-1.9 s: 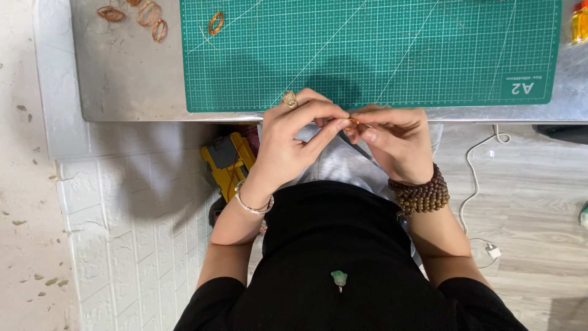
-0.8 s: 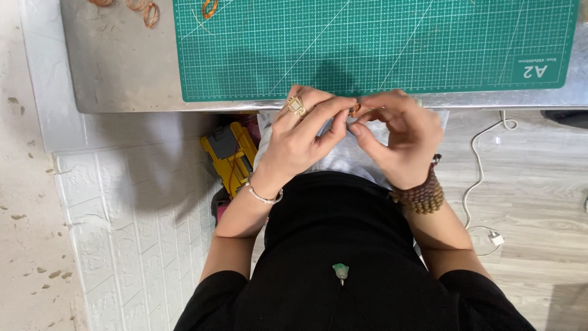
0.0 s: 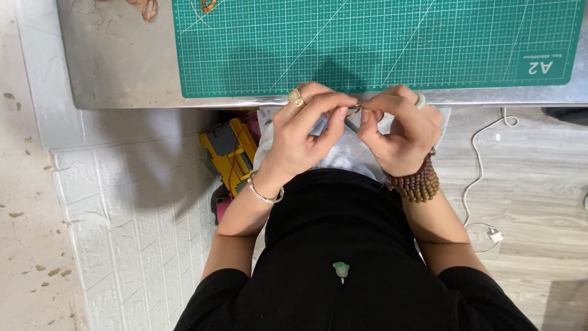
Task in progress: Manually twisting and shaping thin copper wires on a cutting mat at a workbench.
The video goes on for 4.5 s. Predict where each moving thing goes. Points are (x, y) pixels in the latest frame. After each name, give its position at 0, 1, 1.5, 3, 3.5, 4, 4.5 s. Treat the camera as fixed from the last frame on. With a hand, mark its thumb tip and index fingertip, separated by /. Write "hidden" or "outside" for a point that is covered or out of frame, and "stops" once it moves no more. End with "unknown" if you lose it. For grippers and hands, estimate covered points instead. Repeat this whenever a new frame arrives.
left hand: (343, 106)/(353, 101) (342, 100)/(352, 91) (340, 97)/(351, 89) (338, 126)/(342, 107) (303, 122)/(311, 120) (255, 46)/(261, 46) (220, 2)/outside
right hand: (362, 101)/(363, 111) (357, 97)/(359, 91) (365, 104)/(353, 99) (342, 118)/(341, 118) (314, 127)/(320, 116) outside outside

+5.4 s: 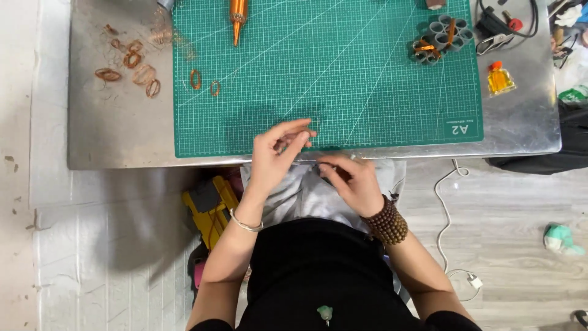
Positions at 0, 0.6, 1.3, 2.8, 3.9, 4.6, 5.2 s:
long thin copper wire strand: hidden (453, 117) hidden (296, 162) (329, 183) (332, 173) (334, 164)
left hand: (309, 136)/(313, 121) (313, 142)/(314, 142) (275, 140)/(276, 140) (205, 154)/(207, 157) (324, 182)/(326, 185) (184, 147)/(183, 148) (282, 164)/(288, 157)
right hand: (321, 164)/(316, 160) (456, 118)/(451, 119) (478, 113)/(504, 62) (381, 165)/(377, 164) (336, 184)/(330, 184) (379, 179)/(377, 176) (379, 170)/(375, 169)

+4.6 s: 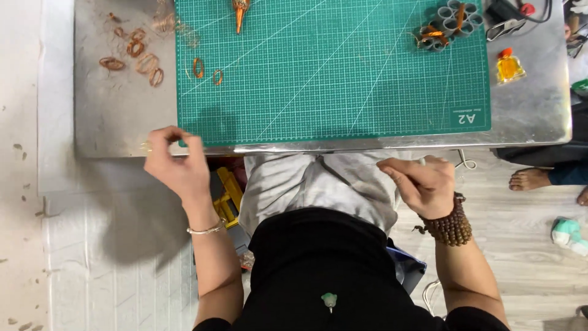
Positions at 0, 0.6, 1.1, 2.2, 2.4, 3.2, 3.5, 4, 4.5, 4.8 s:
long thin copper wire strand: (333, 161) (336, 152) (351, 142) (310, 145) (300, 144) (304, 148) (301, 154) (294, 157) (292, 155) (303, 150)
left hand: (186, 135)/(185, 136) (283, 152)/(289, 145) (313, 153)/(316, 164) (289, 152)/(291, 160) (280, 161)/(288, 162) (310, 163)/(319, 159) (303, 166)/(313, 167) (294, 167)/(306, 167) (285, 169)/(295, 164) (302, 157)/(308, 142)
right hand: (382, 168)/(379, 165) (381, 158)/(377, 157) (390, 135)/(387, 134) (329, 141)/(324, 141) (346, 118)/(342, 117) (316, 150)/(305, 143) (311, 150)/(314, 125) (315, 141)/(306, 123) (304, 153)/(300, 155) (307, 155)/(303, 149)

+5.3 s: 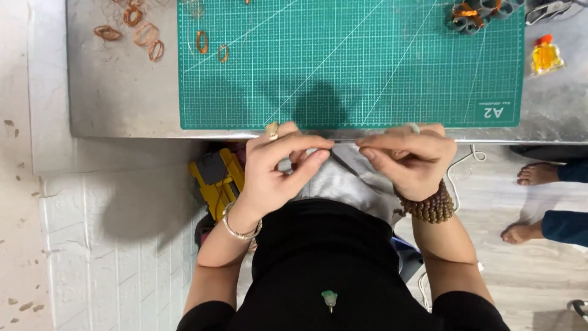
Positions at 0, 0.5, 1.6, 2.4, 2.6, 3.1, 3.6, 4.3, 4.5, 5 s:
long thin copper wire strand: (345, 143) (340, 146) (341, 147) (351, 131) (334, 134) (330, 137) (330, 144) (344, 117) (341, 120) (334, 145)
left hand: (328, 153)/(332, 146) (326, 151)/(332, 150) (300, 142)/(308, 132) (337, 182)/(341, 181) (333, 171)/(342, 169) (326, 158)/(337, 153) (325, 139)/(336, 130) (329, 145)/(349, 137) (326, 145)/(352, 140) (328, 161)/(349, 159)
right hand: (360, 147)/(359, 141) (354, 157)/(345, 152) (372, 160)/(370, 157) (367, 131)/(362, 127) (348, 130)/(341, 129) (343, 142)/(339, 139) (345, 152)/(337, 152) (370, 111)/(363, 107) (362, 117)/(355, 112) (351, 142)/(343, 143)

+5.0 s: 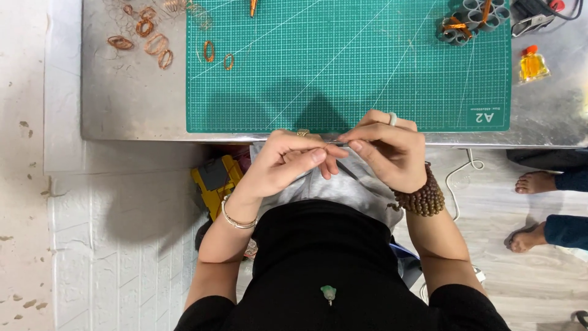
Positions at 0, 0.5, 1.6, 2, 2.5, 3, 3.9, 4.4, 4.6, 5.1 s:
left hand: (326, 156)/(346, 154) (336, 168)/(358, 163) (336, 160)/(352, 148) (336, 158)/(349, 145) (339, 164)/(356, 150) (339, 154)/(356, 154) (316, 138)/(341, 124) (320, 157)/(331, 157) (314, 171)/(317, 183) (328, 174)/(346, 182)
right hand: (348, 140)/(340, 140) (346, 134)/(338, 135) (344, 134)/(329, 130) (340, 146)/(324, 135) (347, 151)/(327, 128) (358, 147)/(332, 130) (356, 151)/(339, 148) (356, 155)/(363, 160) (369, 135)/(363, 139) (355, 118)/(354, 118)

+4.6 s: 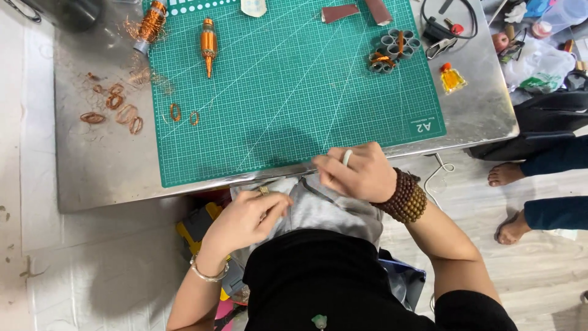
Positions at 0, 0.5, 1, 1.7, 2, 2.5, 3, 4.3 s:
long thin copper wire strand: (300, 178) (297, 176) (285, 162) (300, 174) (286, 176) (285, 164) (274, 158) (292, 176)
left hand: (283, 203)/(288, 213) (291, 203)/(308, 208) (276, 154)/(286, 136) (300, 183)/(306, 187) (285, 181)/(302, 184) (290, 170)/(288, 163) (274, 163)/(287, 149) (292, 182)/(293, 182)
right hand: (323, 163)/(319, 167) (311, 150)/(309, 150) (304, 180)/(301, 181) (307, 159)/(305, 162) (297, 159)/(292, 162) (307, 173)/(305, 174) (293, 163)/(289, 166) (306, 178)/(305, 178)

